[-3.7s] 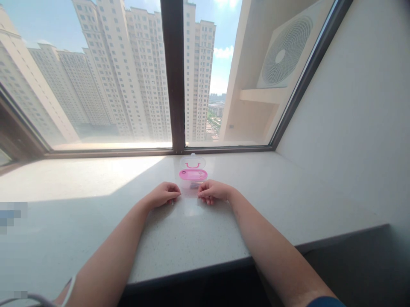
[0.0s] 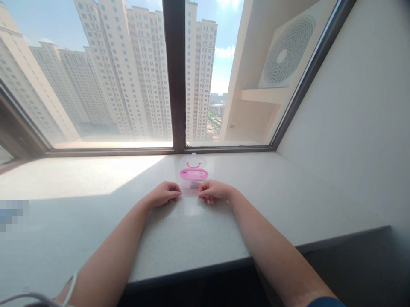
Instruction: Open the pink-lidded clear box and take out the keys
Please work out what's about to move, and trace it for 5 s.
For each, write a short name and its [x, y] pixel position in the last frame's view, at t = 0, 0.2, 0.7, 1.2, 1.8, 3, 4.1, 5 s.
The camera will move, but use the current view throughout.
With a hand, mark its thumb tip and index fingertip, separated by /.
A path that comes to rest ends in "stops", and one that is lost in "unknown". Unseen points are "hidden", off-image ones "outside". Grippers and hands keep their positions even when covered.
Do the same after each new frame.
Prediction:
left hand: [183, 194]/[180, 197] [183, 194]/[180, 197] [183, 194]/[180, 197] [182, 185]/[180, 188] [178, 177]/[178, 179] [183, 179]/[181, 182] [191, 186]/[189, 190] [190, 189]/[189, 191]
right hand: [198, 197]/[201, 197] [198, 197]/[202, 198] [198, 197]/[201, 198] [194, 196]/[197, 198] [195, 182]/[195, 185] [195, 183]/[192, 184] [192, 186]/[189, 190] [191, 187]/[191, 190]

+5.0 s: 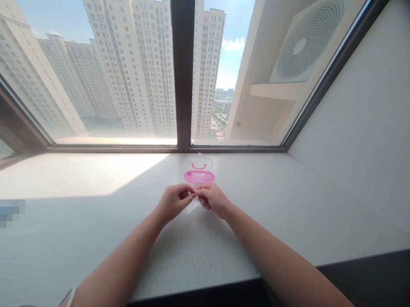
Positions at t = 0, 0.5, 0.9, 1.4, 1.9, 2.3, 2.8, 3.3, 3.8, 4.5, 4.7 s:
left hand: [196, 194]/[195, 196] [193, 195]/[194, 196] [191, 195]/[192, 196] [190, 196]/[191, 197] [193, 194]/[191, 194] [181, 184]/[181, 182] [179, 182]/[180, 181] [179, 182]/[179, 181] [179, 182]/[179, 181] [190, 187]/[180, 170] [191, 190]/[180, 168]
right hand: [196, 192]/[196, 196] [197, 190]/[197, 198] [196, 190]/[198, 201] [195, 190]/[193, 197] [195, 191]/[197, 194] [197, 177]/[198, 179] [192, 177]/[191, 178] [190, 177]/[190, 180] [190, 178]/[190, 180] [214, 169]/[216, 166] [208, 173]/[207, 167]

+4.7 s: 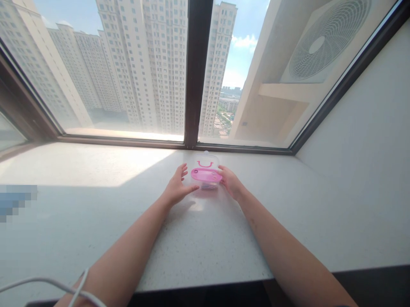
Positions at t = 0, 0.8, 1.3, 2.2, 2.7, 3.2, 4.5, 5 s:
clear plastic box with pink lid: [207, 177] [194, 181] [195, 183] stops
left hand: [199, 187]/[188, 164] [177, 164]/[180, 161] [171, 162]/[186, 164] [191, 179]/[193, 171] [191, 181]/[193, 172] [190, 180]/[193, 177] [193, 191]/[194, 179] [194, 188]/[195, 177]
right hand: [216, 171]/[214, 165] [205, 192]/[205, 165] [204, 193]/[203, 167] [206, 173]/[200, 167] [203, 177]/[198, 168] [203, 178]/[195, 173] [201, 192]/[196, 174] [202, 189]/[197, 175]

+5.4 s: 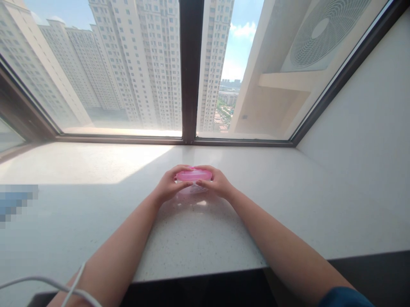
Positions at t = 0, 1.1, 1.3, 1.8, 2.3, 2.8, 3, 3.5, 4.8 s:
left hand: [194, 182]/[194, 171] [190, 178]/[194, 176] [192, 180]/[194, 176] [193, 181]/[195, 176] [192, 181]/[195, 177] [193, 186]/[195, 172] [194, 186]/[195, 172] [192, 186]/[196, 172] [185, 170]/[185, 165]
right hand: [196, 183]/[195, 169] [195, 191]/[191, 169] [199, 179]/[192, 168] [195, 193]/[191, 170] [193, 190]/[190, 171] [195, 188]/[192, 168] stops

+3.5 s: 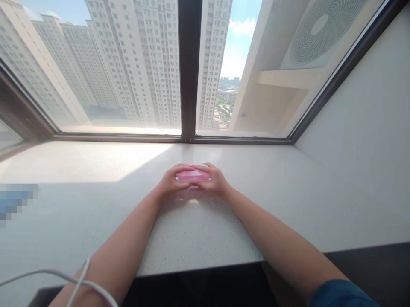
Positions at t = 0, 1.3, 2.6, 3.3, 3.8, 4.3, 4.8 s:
clear plastic box with pink lid: [193, 177] hidden [245, 154] stops
left hand: [192, 183]/[195, 170] [185, 168]/[185, 163] [192, 177]/[182, 183] [192, 178]/[183, 184] stops

